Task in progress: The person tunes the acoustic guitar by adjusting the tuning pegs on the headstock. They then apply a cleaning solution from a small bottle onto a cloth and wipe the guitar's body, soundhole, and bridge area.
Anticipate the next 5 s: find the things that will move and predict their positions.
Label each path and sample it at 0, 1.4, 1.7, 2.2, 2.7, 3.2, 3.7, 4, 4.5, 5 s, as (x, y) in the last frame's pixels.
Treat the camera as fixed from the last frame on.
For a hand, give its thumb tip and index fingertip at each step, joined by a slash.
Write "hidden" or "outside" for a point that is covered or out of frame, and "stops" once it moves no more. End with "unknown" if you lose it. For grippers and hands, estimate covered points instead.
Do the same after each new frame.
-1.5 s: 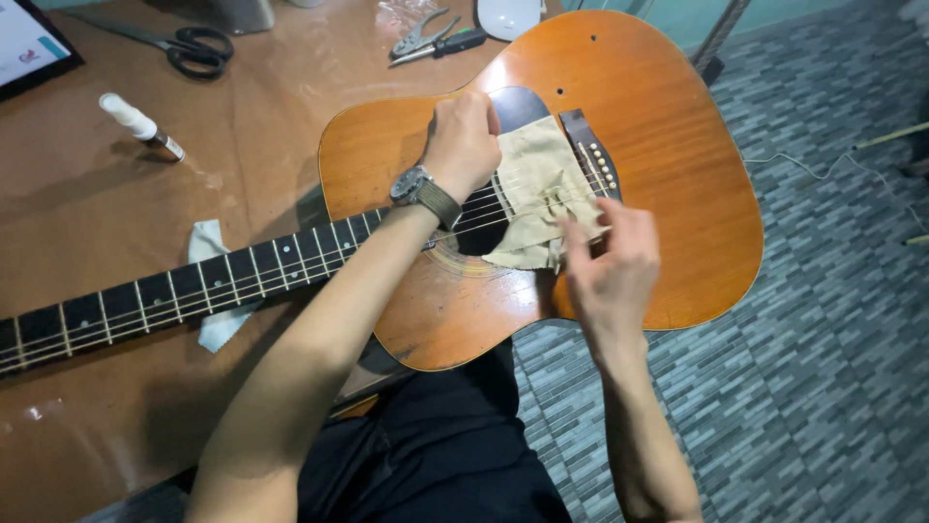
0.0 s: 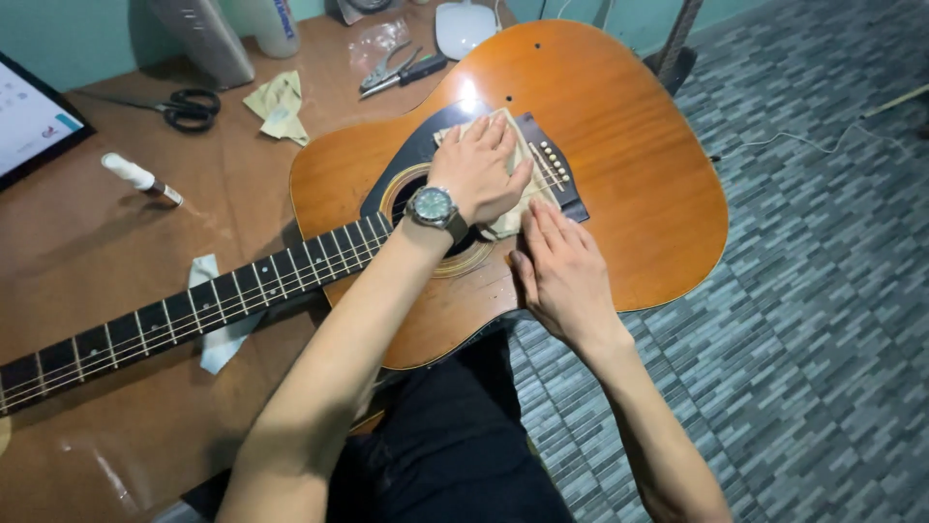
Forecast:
large beige cloth: (508, 182) (513, 190) (511, 177) (501, 161) (498, 152) (497, 145) (493, 125) (482, 110) (523, 108) (514, 95)
left hand: (533, 163)/(512, 132) (515, 162)/(517, 146) (521, 144)/(518, 129) (524, 155)/(508, 113) (515, 153)/(501, 100) (514, 147)/(500, 91) (495, 100)/(483, 63) (483, 87)/(470, 61) (304, 236)/(276, 208) (217, 288)/(198, 284)
right hand: (509, 252)/(525, 211) (500, 269)/(528, 217) (500, 262)/(524, 213) (518, 227)/(530, 207) (500, 250)/(519, 199) (497, 249)/(521, 200) (526, 229)/(533, 205) (491, 131)/(496, 115) (533, 122)/(550, 123) (505, 109)/(511, 103)

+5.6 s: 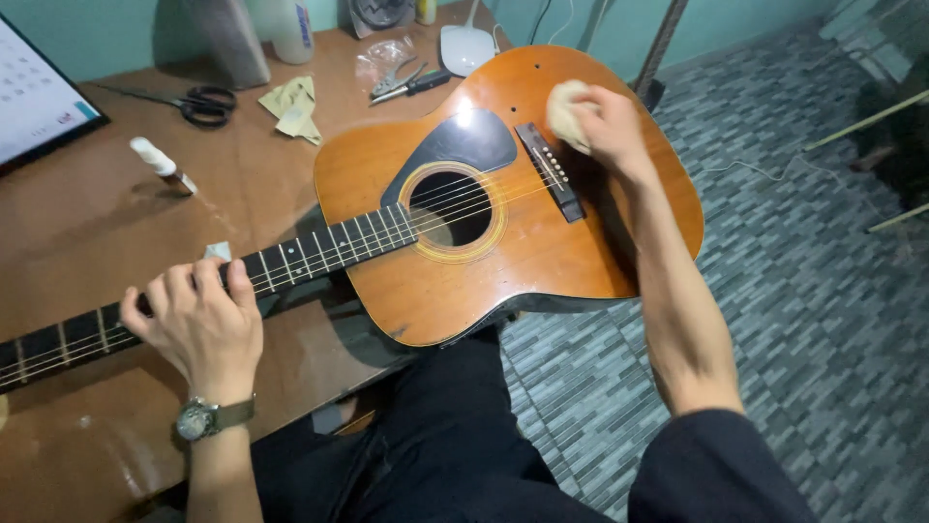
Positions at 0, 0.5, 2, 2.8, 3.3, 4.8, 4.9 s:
large beige cloth: (568, 115) (607, 184) (541, 134) (578, 157) (572, 148) (587, 189) (581, 173)
right hand: (573, 119)/(567, 109) (600, 187)/(603, 197) (531, 142)/(559, 148) (569, 169)/(582, 166) (565, 163)/(560, 148) (578, 177)/(569, 164) (570, 163)/(563, 152)

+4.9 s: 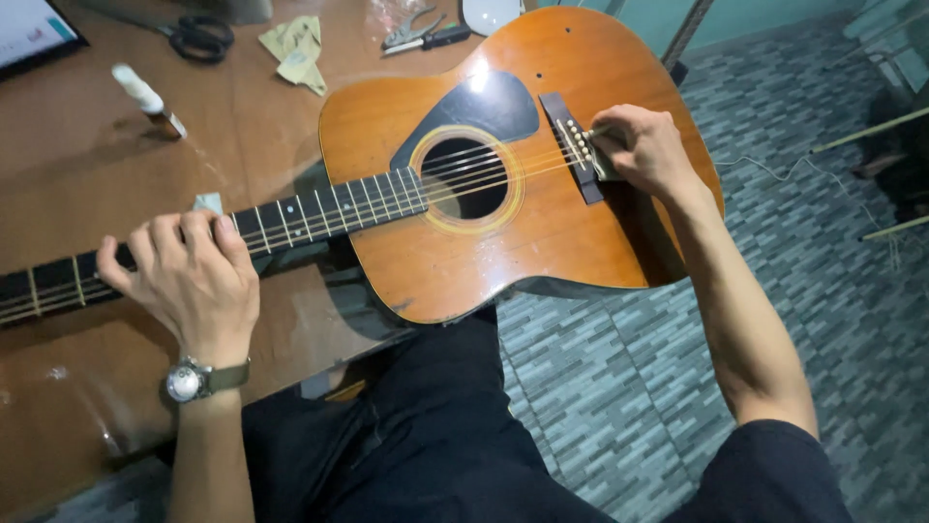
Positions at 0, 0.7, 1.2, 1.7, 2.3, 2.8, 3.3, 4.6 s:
large beige cloth: (607, 153) (614, 163) (561, 106) (555, 60) (480, 90) (404, 121) (366, 142) (614, 189)
right hand: (596, 141)/(590, 128) (593, 140)/(594, 143) (568, 82)/(560, 73) (564, 66)/(564, 40) (557, 65)/(551, 49) (443, 111)/(424, 102) (390, 146)/(374, 123) (616, 196)/(608, 173)

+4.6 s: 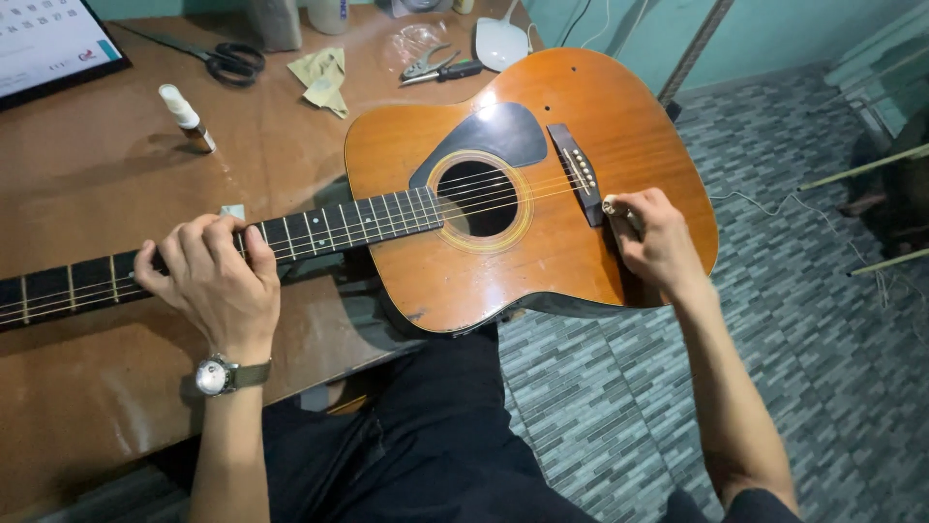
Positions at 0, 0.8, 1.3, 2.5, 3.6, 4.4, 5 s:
large beige cloth: (617, 211) (607, 199) (540, 212) (535, 110) (479, 149) (537, 141) (540, 145)
left hand: (248, 224)/(237, 226) (240, 222)/(237, 224) (240, 221)/(238, 228) (243, 218)/(238, 226) (234, 219)/(233, 223) (487, 207)/(460, 189) (483, 208)/(458, 192)
right hand: (619, 218)/(611, 196) (604, 217)/(594, 194) (565, 227)/(544, 204) (538, 132)/(555, 126) (483, 171)/(489, 162) (553, 145)/(546, 147) (556, 145)/(557, 145)

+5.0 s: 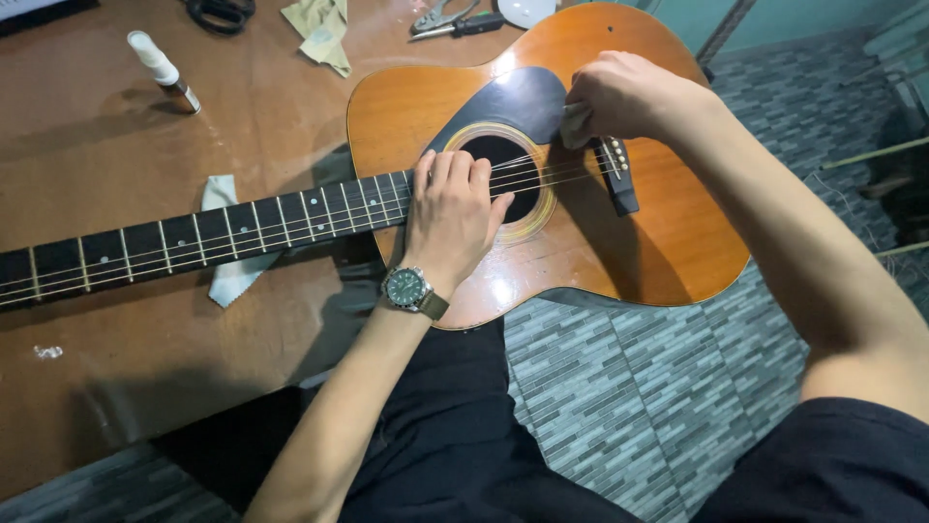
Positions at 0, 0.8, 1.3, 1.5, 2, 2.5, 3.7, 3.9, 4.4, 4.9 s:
large beige cloth: (575, 123) (572, 121) (649, 72) (646, 130) (623, 145) (610, 118) (620, 122) (612, 131) (621, 122) (652, 182)
left hand: (511, 196)/(484, 177) (510, 193)/(489, 171) (484, 153)/(481, 147) (471, 157)/(470, 156) (467, 161)/(468, 159) (465, 159)/(468, 160) (465, 162)/(467, 160) (464, 165)/(465, 162) (466, 158)/(466, 159) (471, 157)/(468, 156)
right hand: (594, 125)/(594, 125) (578, 137)/(585, 125) (643, 78)/(658, 75) (646, 138)/(631, 125) (627, 136)/(606, 140) (608, 107)/(601, 109) (630, 121)/(608, 117) (636, 128)/(617, 122) (616, 115)/(599, 116) (651, 193)/(634, 176)

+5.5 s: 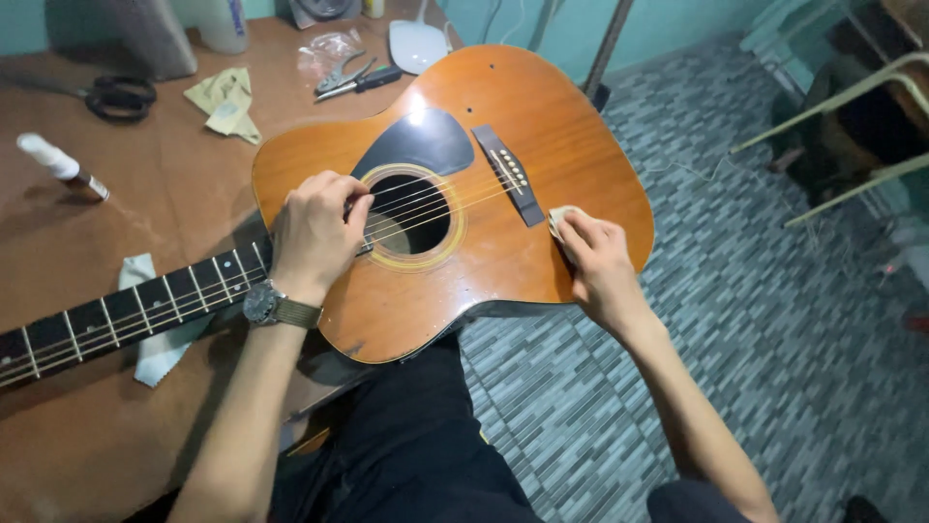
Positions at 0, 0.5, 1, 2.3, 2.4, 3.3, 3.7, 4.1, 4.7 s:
large beige cloth: (562, 221) (532, 77) (344, 79) (286, 62) stops
small yellowish rag: (225, 103) (225, 103) (225, 103) (475, 122) (443, 116) (479, 126) (499, 243) (434, 241) (379, 301)
pale blue cloth: (152, 323) (152, 323) (152, 323) (175, 269) (198, 243) (210, 238) stops
left hand: (367, 199)/(364, 195) outside outside (259, 349)/(224, 337) (272, 321)/(255, 333) (229, 316)/(231, 325) (227, 308)/(225, 300) (226, 311)/(228, 316) (220, 339)/(196, 346)
right hand: (586, 267)/(564, 221) (541, 100)/(534, 97) (315, 66)/(343, 73) (481, 155)/(466, 128) (451, 162)/(432, 128) (513, 146)/(481, 137) (468, 301)/(482, 257) (416, 310)/(433, 260) (378, 369)/(379, 322)

